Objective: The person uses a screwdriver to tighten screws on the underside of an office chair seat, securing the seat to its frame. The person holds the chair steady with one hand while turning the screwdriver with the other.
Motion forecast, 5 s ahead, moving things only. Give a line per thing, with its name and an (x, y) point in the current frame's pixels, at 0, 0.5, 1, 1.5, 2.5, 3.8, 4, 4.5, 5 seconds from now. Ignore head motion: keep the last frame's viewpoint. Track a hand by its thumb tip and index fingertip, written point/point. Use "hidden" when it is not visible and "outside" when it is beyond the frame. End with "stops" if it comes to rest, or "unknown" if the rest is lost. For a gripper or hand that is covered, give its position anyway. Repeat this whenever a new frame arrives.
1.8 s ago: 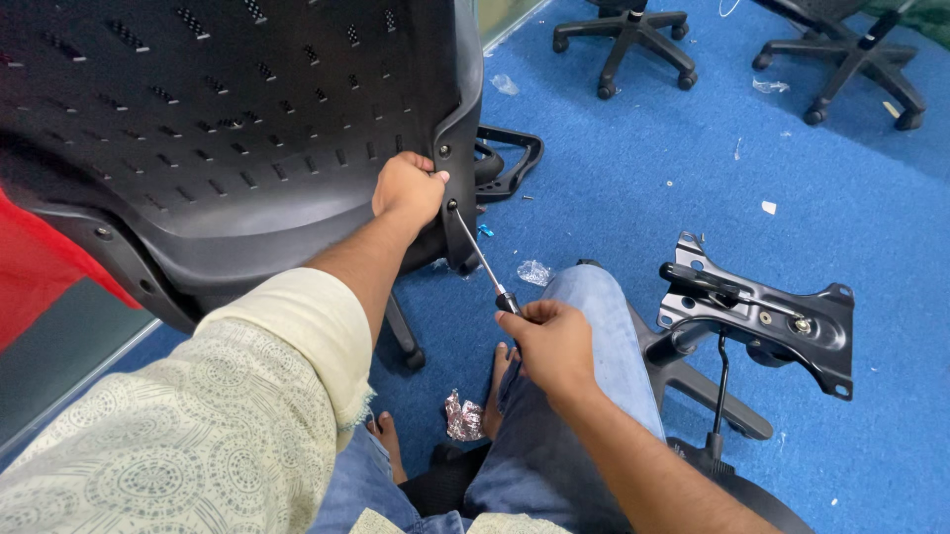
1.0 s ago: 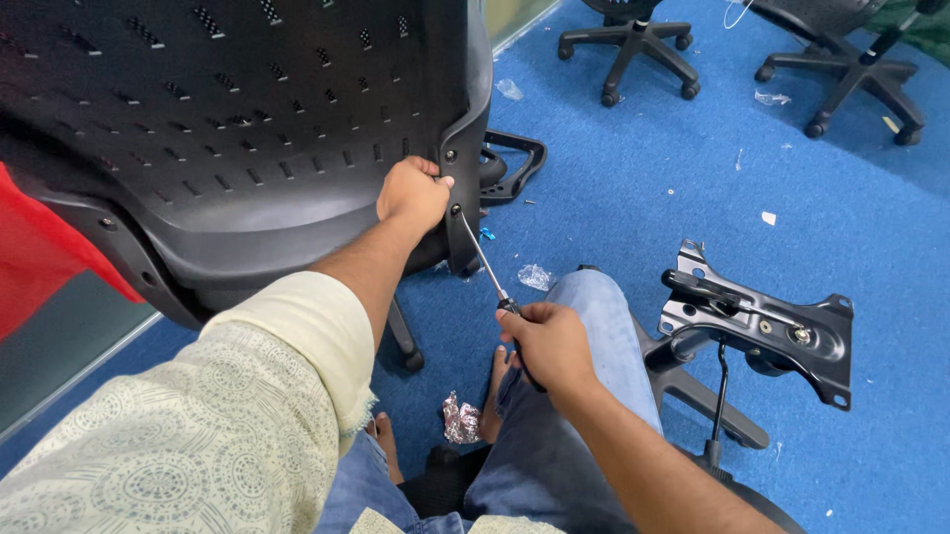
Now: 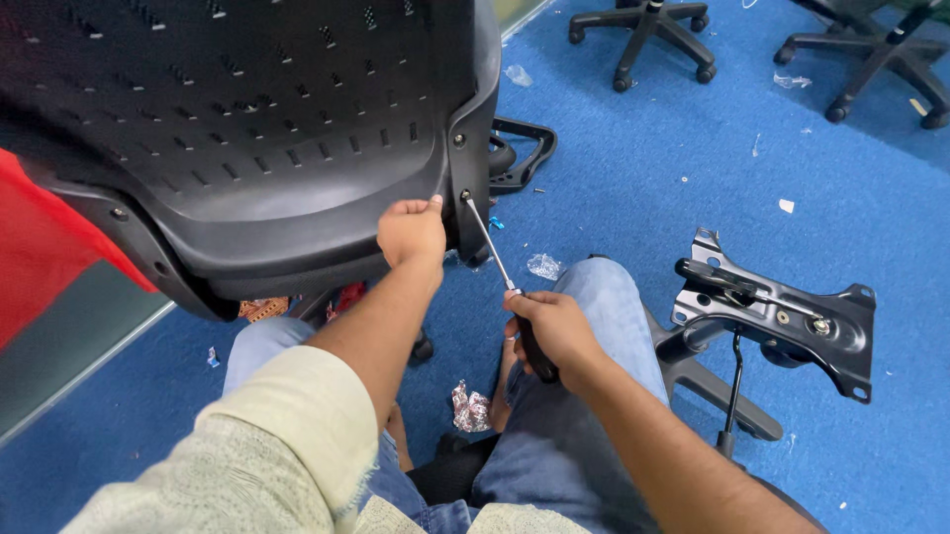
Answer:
black-handled screwdriver: (511, 288) (511, 283) (513, 281) (511, 291) (498, 306) (480, 311) (479, 311) (490, 309) (492, 311)
left hand: (439, 198)/(430, 210) (390, 180)/(430, 210) (400, 182)/(432, 202) (417, 189)/(423, 197) (437, 202)/(411, 225) (438, 206)/(426, 217) (439, 207)/(427, 214) (436, 207)/(427, 212) (426, 209)/(419, 210)
right hand: (508, 295)/(509, 319) (508, 290)/(507, 310) (501, 306)/(519, 302) (508, 312)/(514, 329) (485, 323)/(501, 351) (470, 314)/(479, 338) (483, 310)/(472, 341) (482, 329)/(491, 341) (481, 319)/(482, 338)

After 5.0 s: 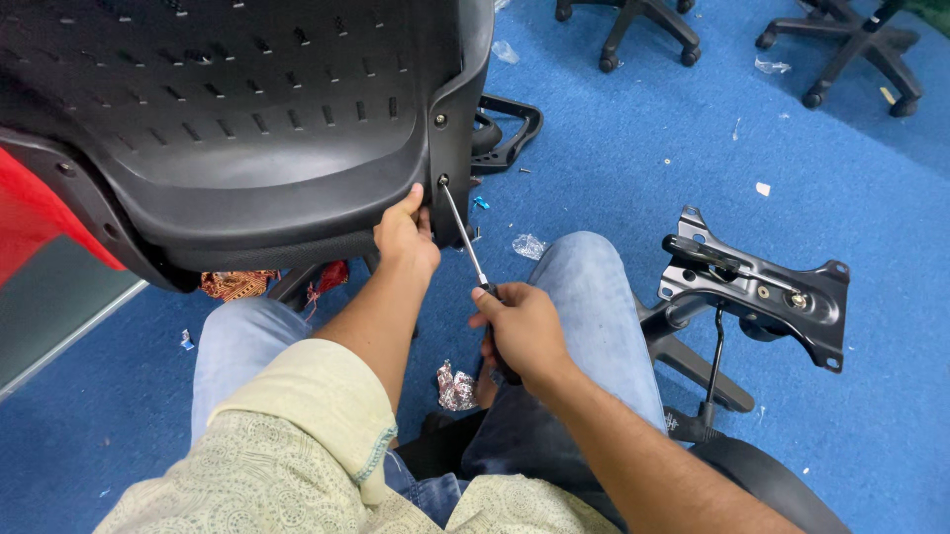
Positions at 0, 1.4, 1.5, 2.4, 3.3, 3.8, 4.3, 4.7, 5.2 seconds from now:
right hand: (474, 290)/(475, 310) (484, 264)/(479, 297) (469, 288)/(480, 311) (467, 295)/(474, 318) (482, 271)/(466, 298) (470, 283)/(477, 307) (468, 284)/(472, 308) (484, 267)/(459, 297) (453, 292)/(462, 319)

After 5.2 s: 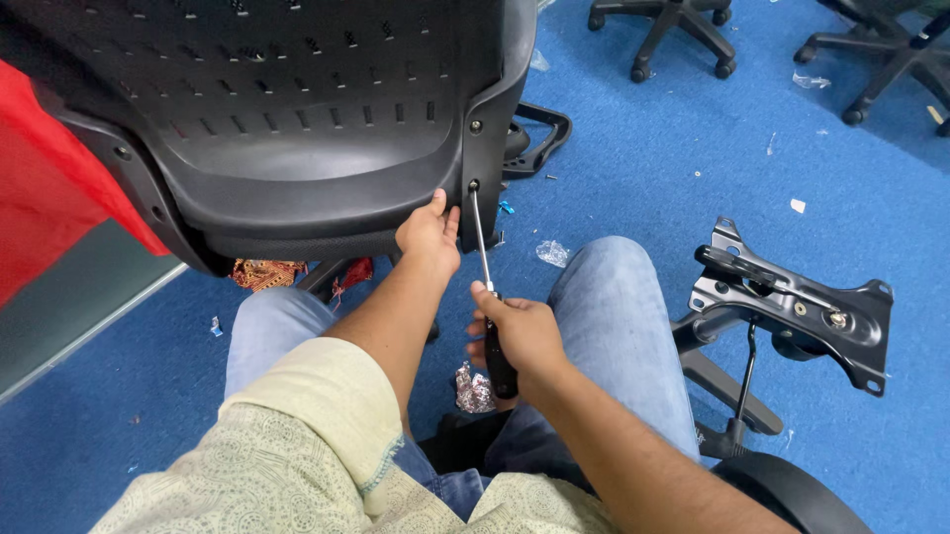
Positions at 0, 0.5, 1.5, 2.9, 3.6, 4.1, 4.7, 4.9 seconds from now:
black-handled screwdriver: (490, 286) (496, 280) (504, 284) (505, 282) (509, 280) (493, 279) stops
right hand: (476, 294)/(483, 321) (501, 283)/(487, 306) (496, 297)/(503, 318) (493, 292)/(502, 312) (505, 282)/(506, 305) (508, 274)/(481, 297) (507, 276)/(487, 302) (525, 265)/(481, 289)

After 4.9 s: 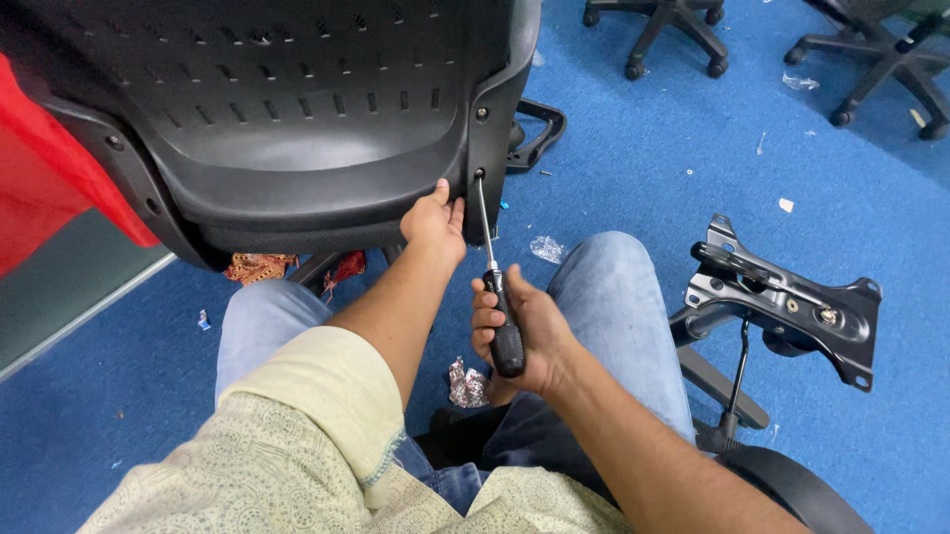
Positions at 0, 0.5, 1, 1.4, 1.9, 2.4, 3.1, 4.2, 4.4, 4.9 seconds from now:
right hand: (520, 257)/(477, 281) (494, 283)/(493, 307) (488, 283)/(495, 299) (512, 264)/(486, 284) (507, 273)/(507, 298) (495, 271)/(503, 296) (503, 280)/(494, 295) (494, 286)/(493, 311) (494, 288)/(492, 311) (484, 288)/(486, 309)

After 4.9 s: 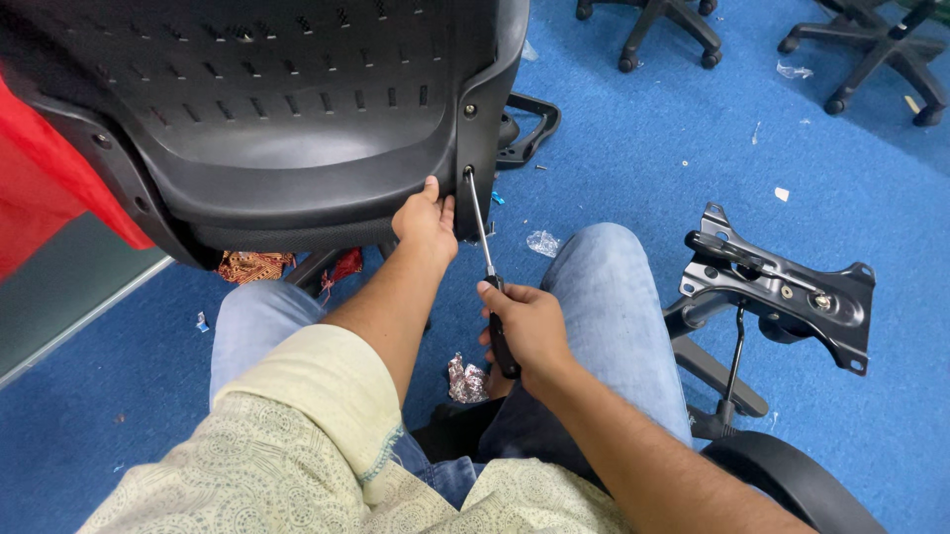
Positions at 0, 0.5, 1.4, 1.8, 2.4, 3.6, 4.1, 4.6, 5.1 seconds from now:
right hand: (480, 284)/(483, 305) (494, 258)/(483, 283) (483, 267)/(488, 291) (509, 251)/(471, 274) (477, 282)/(497, 297) (482, 279)/(483, 301) (489, 270)/(488, 294) (510, 261)/(488, 285) (494, 261)/(475, 289)

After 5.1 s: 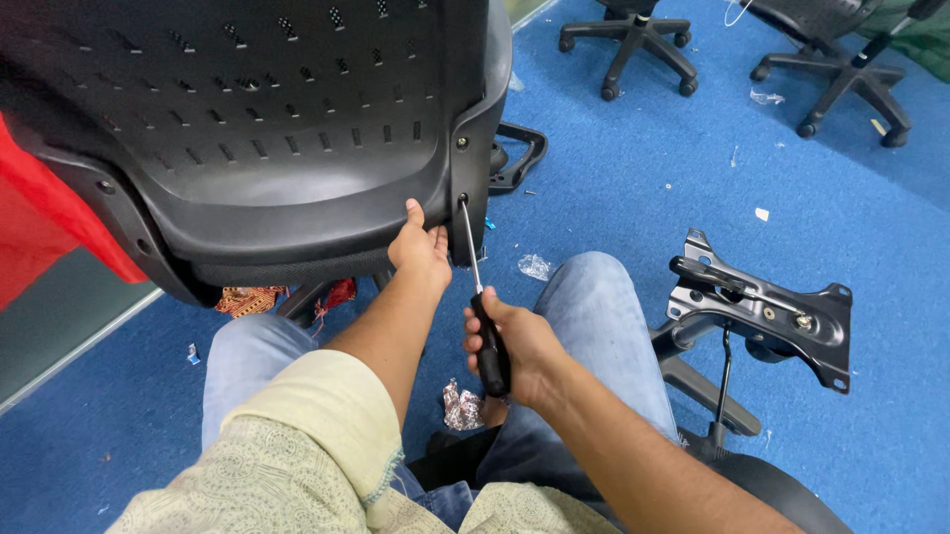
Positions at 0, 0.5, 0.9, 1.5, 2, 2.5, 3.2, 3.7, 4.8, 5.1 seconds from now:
right hand: (484, 286)/(467, 314) (472, 302)/(479, 323) (495, 287)/(467, 312) (497, 278)/(466, 303) (482, 305)/(486, 329) (479, 282)/(482, 311) (479, 297)/(479, 316) (490, 290)/(461, 307) (483, 298)/(486, 324) (490, 287)/(481, 313)

